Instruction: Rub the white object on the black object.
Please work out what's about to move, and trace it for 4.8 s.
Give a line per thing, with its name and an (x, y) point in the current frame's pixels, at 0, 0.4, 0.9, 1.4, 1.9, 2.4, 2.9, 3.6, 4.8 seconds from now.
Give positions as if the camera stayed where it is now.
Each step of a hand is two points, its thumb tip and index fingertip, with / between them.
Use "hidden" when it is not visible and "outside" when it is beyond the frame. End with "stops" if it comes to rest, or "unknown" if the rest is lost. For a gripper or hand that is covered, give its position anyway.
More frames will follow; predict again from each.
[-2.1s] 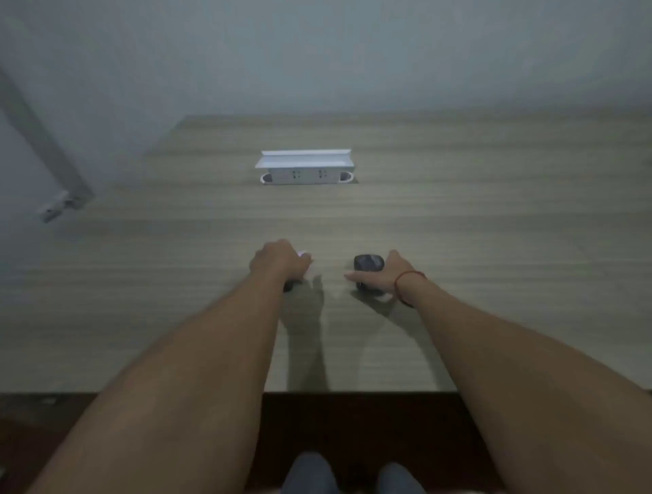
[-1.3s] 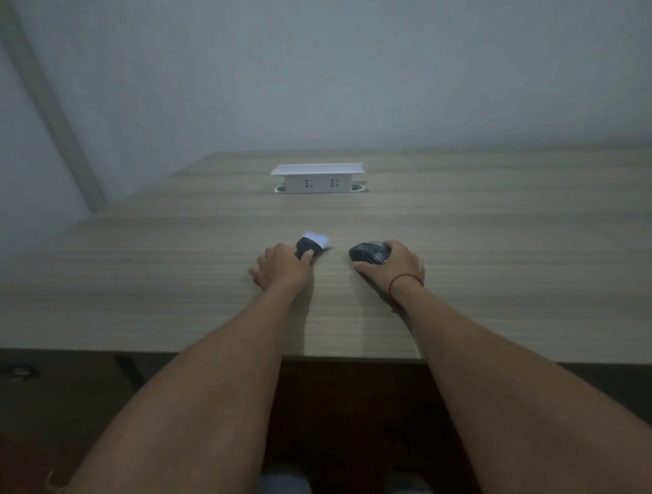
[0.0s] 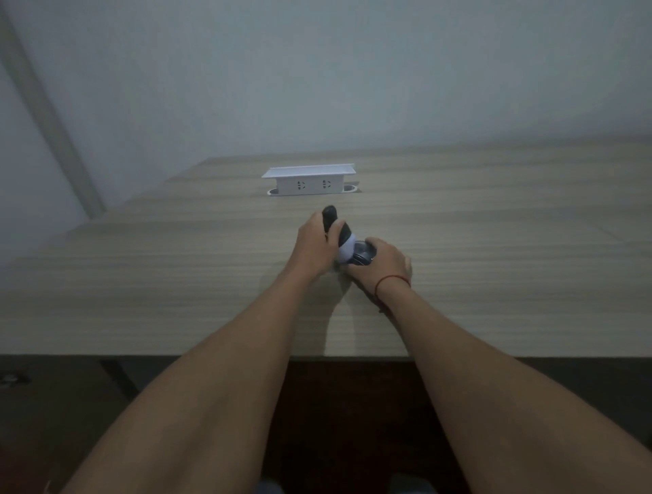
black-handled brush with white bristles: (340, 233) (331, 242) (338, 239) (355, 226) (334, 224) (321, 240) (321, 238) stops
left hand: (335, 218)/(327, 223) (330, 232)/(319, 236) (335, 226)/(331, 235) (353, 214)/(347, 227) (338, 217)/(332, 226) (321, 232)/(319, 241) (324, 229)/(316, 238) (322, 229)/(316, 237) (324, 226)/(319, 233)
right hand: (341, 260)/(362, 244) (350, 263)/(368, 242) (346, 266)/(359, 257) (344, 264)/(362, 252) (344, 265)/(360, 253) (342, 267)/(360, 251) (336, 266)/(359, 246) (354, 243)/(368, 239) (344, 247)/(360, 235)

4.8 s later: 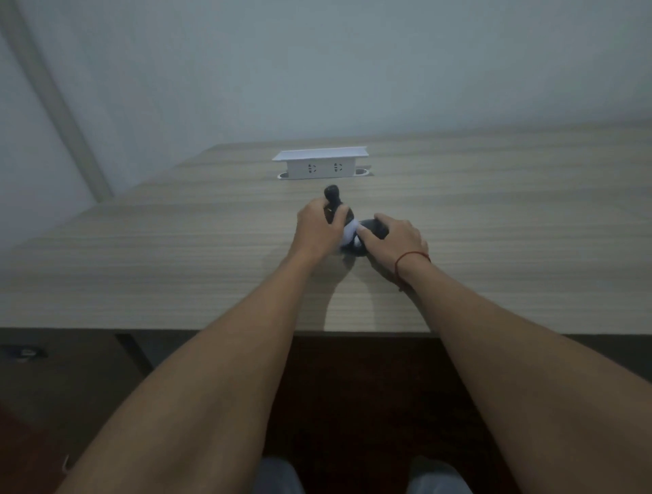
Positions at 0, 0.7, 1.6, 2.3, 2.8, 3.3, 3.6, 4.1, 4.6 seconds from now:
black-handled brush with white bristles: (342, 214) (330, 220) (335, 209) (349, 211) (339, 211) (331, 220) (333, 215) (339, 210) (344, 231)
left hand: (341, 204)/(335, 212) (335, 211)/(326, 222) (340, 206)/(332, 210) (351, 206)/(343, 215) (344, 206)/(337, 215) (330, 208)/(320, 216) (332, 204)/(323, 213) (339, 203)/(328, 210) (348, 223)/(340, 231)
right hand: (361, 226)/(376, 214) (370, 228)/(373, 212) (349, 239)/(374, 223) (352, 236)/(372, 228) (354, 245)/(369, 227) (353, 247)/(372, 222) (353, 248)/(373, 219) (358, 232)/(370, 224) (362, 225)/(381, 218)

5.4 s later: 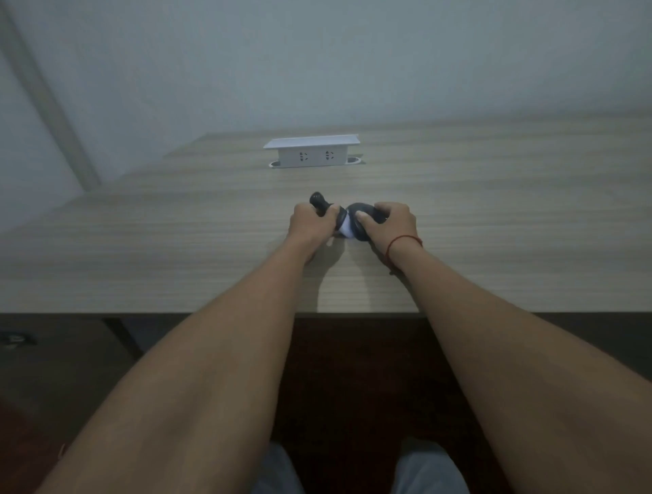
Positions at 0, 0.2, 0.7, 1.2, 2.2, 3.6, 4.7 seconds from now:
black-handled brush with white bristles: (333, 214) (332, 214) (339, 228) (336, 217) (331, 215) (327, 195) (325, 198)
left hand: (336, 205)/(331, 218) (337, 207)/(332, 219) (343, 219)/(338, 234) (338, 209)/(338, 223) (334, 205)/(331, 219) (326, 188)/(320, 203) (324, 187)/(318, 199)
right hand: (358, 211)/(375, 204) (357, 212)/(372, 205) (358, 211)/(373, 205) (363, 211)/(373, 208) (348, 216)/(366, 208) (346, 212)/(360, 207) (339, 222)/(354, 210)

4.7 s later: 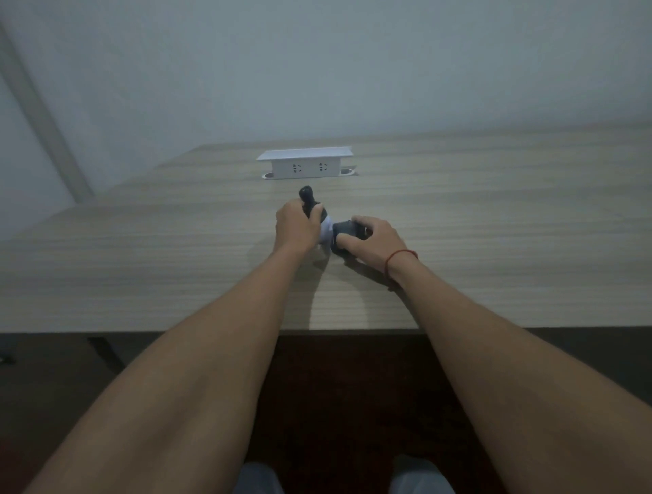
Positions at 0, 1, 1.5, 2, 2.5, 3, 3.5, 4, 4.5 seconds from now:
black-handled brush with white bristles: (317, 213) (325, 234) (316, 206) (326, 212) (325, 211) (318, 212) (322, 210) (331, 207) (326, 206)
left hand: (316, 202)/(310, 213) (326, 224)/(323, 240) (311, 196)/(312, 204) (333, 203)/(326, 206) (325, 201)/(324, 208) (320, 201)/(319, 208) (326, 202)/(323, 216) (332, 198)/(333, 206) (334, 203)/(329, 205)
right hand: (331, 238)/(346, 225) (347, 235)/(355, 229) (335, 240)/(353, 218) (338, 240)/(349, 239) (341, 241)/(358, 226) (323, 240)/(348, 242) (333, 247)/(347, 223) (332, 240)/(363, 199) (328, 243)/(360, 198)

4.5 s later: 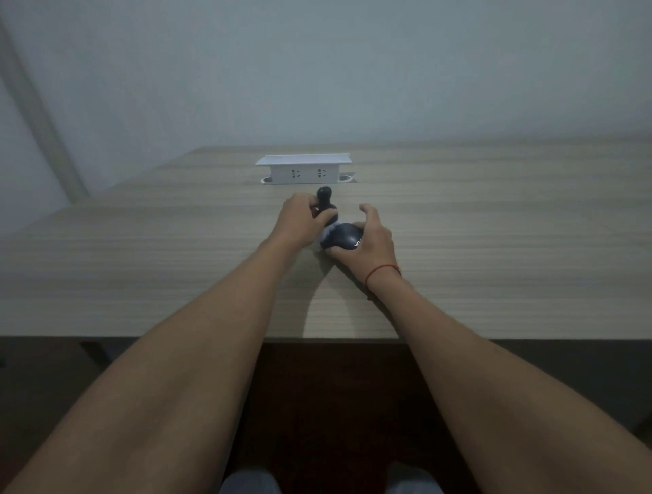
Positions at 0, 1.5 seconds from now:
black-handled brush with white bristles: (326, 212) (321, 231)
black computer mouse: (342, 236) (358, 236)
left hand: (334, 209)/(329, 211) (332, 235)/(324, 239)
right hand: (328, 249)/(360, 205) (344, 237)/(368, 226)

